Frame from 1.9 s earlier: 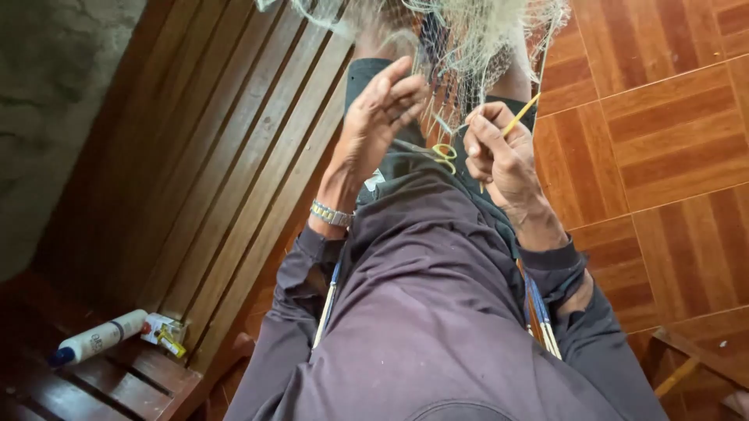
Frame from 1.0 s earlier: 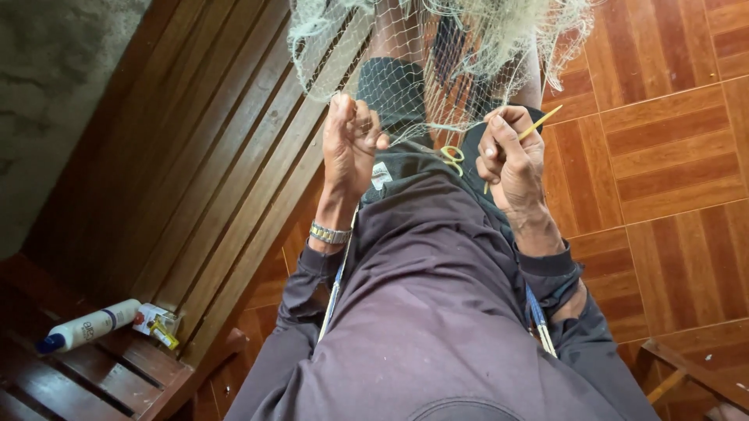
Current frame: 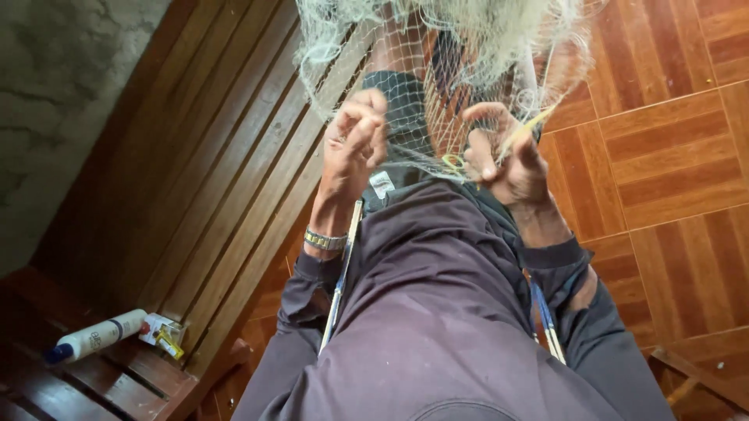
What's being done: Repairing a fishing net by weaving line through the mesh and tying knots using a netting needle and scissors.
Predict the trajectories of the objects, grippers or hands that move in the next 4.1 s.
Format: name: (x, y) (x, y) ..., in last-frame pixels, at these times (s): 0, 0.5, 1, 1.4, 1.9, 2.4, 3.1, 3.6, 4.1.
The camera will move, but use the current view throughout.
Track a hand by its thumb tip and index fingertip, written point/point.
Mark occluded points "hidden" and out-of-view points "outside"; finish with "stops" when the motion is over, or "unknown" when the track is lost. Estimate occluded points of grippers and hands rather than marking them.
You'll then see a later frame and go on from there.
white fishing net: (456, 47) (458, 33) (452, 29) (444, 25) (449, 17) (438, 19) (446, 20) (457, 23) (475, 28)
yellow netting needle: (521, 133) (537, 118) (560, 109) (555, 109) (556, 107) (553, 107) (548, 106) (517, 169) (414, 206)
left hand: (371, 119)/(380, 119) (357, 126)/(372, 87) (350, 110)/(357, 106) (345, 101)/(357, 98) (347, 102)/(359, 103) (341, 104)/(351, 98) (340, 53)/(336, 33) (323, 82)/(323, 64) (409, 94)/(431, 86)
right hand: (526, 137)/(470, 113) (514, 100)/(492, 103) (551, 75)/(528, 80) (545, 78)/(520, 83) (545, 75)/(521, 80) (544, 75)/(522, 80) (529, 81)/(510, 78) (479, 162)/(467, 181) (417, 213)/(392, 212)

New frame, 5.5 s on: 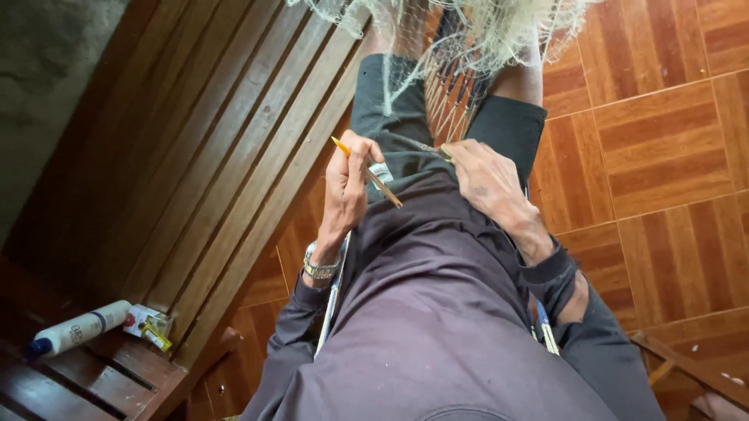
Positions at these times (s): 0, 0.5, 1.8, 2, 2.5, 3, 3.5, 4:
white fishing net: (468, 29) (455, 32) (429, 46) (427, 46) outside outside outside outside
yellow netting needle: (367, 172) (366, 191) (376, 212) (376, 213) (364, 195) (399, 133) (524, 124) (515, 137)
yellow-handled scissors: (433, 151) (459, 168) (449, 190) (448, 190) (430, 179) stops
left hand: (361, 141)/(384, 156) (364, 160)/(382, 180) (375, 187)/(386, 211) (374, 187)/(386, 211) (361, 164)/(377, 189) (418, 127)/(447, 136) (377, 78)/(366, 43) (366, 32)/(369, 16)
right hand: (455, 160)/(444, 151) (462, 187)/(464, 159) (463, 210)/(439, 194) (462, 211)/(440, 194) (441, 197)/(439, 173) (419, 201)/(410, 138) (477, 139)/(468, 130) (473, 126)/(446, 137)

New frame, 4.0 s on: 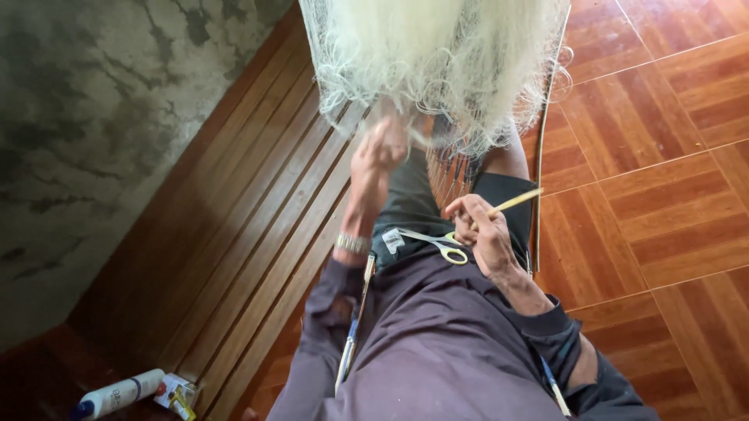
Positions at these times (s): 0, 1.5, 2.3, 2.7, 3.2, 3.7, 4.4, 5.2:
white fishing net: (445, 64) (330, 105) (272, 157) (240, 194) (312, 142) (405, 83) (435, 104) (426, 77)
yellow netting needle: (506, 206) (529, 234) (501, 247) (514, 242) (627, 202) (634, 101) (509, 199) (560, 231)
left hand: (378, 134)/(380, 123) (178, 254)/(131, 235) (118, 301)/(38, 312) (52, 345)/(56, 338) (94, 285)/(68, 268) (287, 236)/(284, 228) (425, 235)/(422, 227) (412, 207)/(424, 224)
right hand: (469, 198)/(447, 208) (490, 216)/(477, 223) (453, 245)/(442, 252) (464, 235)/(450, 239) (585, 174)/(571, 169) (594, 102)/(574, 113) (449, 212)/(440, 203) (510, 212)/(495, 211)

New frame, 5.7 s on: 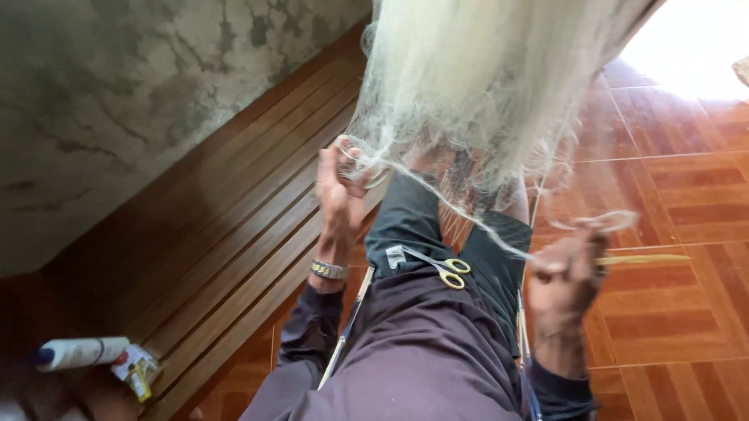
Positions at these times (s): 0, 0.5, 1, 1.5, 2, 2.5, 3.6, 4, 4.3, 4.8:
white fishing net: (480, 88) (451, 88) (424, 95) (420, 98) (420, 96) (424, 97) (439, 99) (449, 105) (456, 93) (474, 111)
yellow netting needle: (626, 260) (657, 233) (619, 219) (602, 211) (596, 213) (600, 224) (615, 205) (603, 188) (553, 184) (461, 179)
left hand: (325, 145)/(343, 138) (166, 162)/(192, 155) (94, 151)/(101, 123) (75, 151)/(81, 123) (86, 149)/(94, 122) (127, 146)/(132, 118) (203, 166)/(181, 144) (211, 167)/(188, 146) (235, 171)/(202, 147) (330, 195)/(307, 162)
right hand: (592, 225)/(576, 236) (656, 200)/(641, 199) (655, 187)/(639, 185) (647, 187)/(637, 213) (638, 189)/(630, 217) (633, 187)/(617, 190) (642, 174)/(623, 175) (641, 151)/(626, 155) (643, 134)/(645, 95) (438, 196)/(404, 182)

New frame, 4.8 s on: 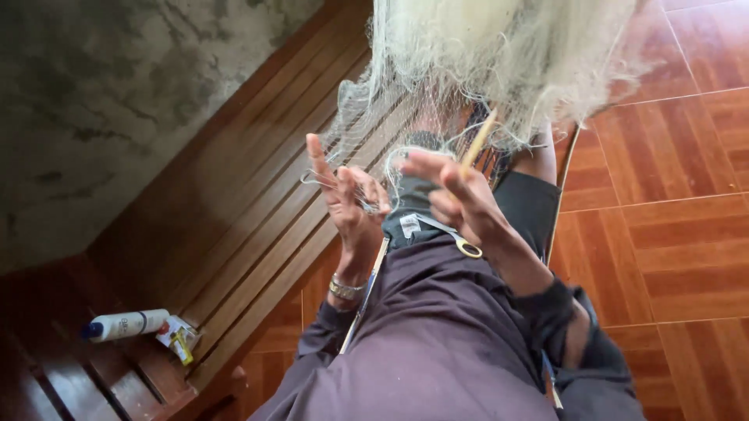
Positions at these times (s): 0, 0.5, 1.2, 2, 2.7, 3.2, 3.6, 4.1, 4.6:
white fishing net: (491, 64) (487, 59) (474, 63) (485, 58) (513, 68) (468, 56) (458, 58) (465, 55) (482, 50)
yellow netting needle: (477, 145) (552, 175) (562, 181) (592, 186) (686, 175) (646, 156) (611, 152) (478, 161) (487, 148)
left hand: (336, 173)/(310, 138) (293, 159)/(298, 153) (290, 152)/(307, 144) (307, 164)/(333, 142) (362, 152)/(394, 147) (252, 161)/(227, 123) (271, 182)/(242, 139) (284, 185)/(270, 136) (294, 167)/(273, 125)
right hand: (451, 168)/(415, 152) (519, 166)/(505, 174) (532, 163)/(520, 164) (567, 164)/(553, 164) (642, 144)/(634, 144) (608, 131)/(601, 131) (574, 133)/(564, 134) (446, 187)/(420, 172) (422, 157)/(425, 157)

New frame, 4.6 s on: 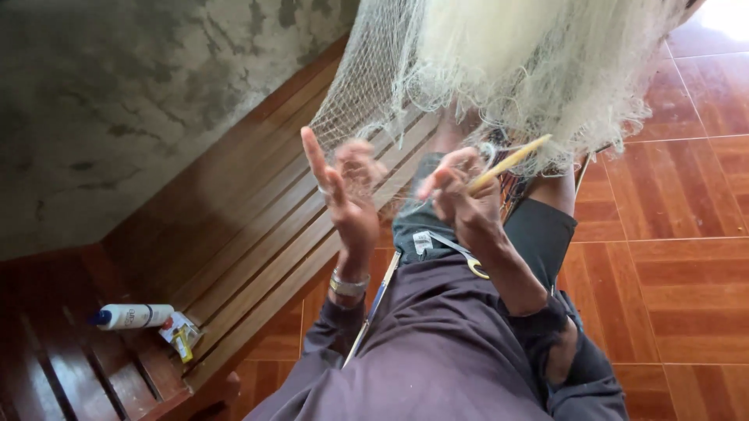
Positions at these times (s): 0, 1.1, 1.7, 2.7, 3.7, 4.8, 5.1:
white fishing net: (503, 76) (461, 103) (488, 112) (448, 114) (497, 103) (466, 85) (456, 83)
yellow netting needle: (503, 166) (527, 99) (520, 178) (534, 175) (580, 179) (526, 183) (529, 177)
left hand: (320, 171)/(303, 132) (336, 147)/(350, 117) (301, 107)/(310, 109) (301, 129)/(303, 139) (361, 137)/(379, 138) (265, 144)/(284, 139) (265, 146)/(285, 142)
right hand: (441, 170)/(443, 171) (465, 108)/(448, 105) (482, 150)/(474, 150) (500, 150)/(491, 150) (537, 148)/(526, 142) (486, 157)/(476, 150) (488, 155)/(480, 149)

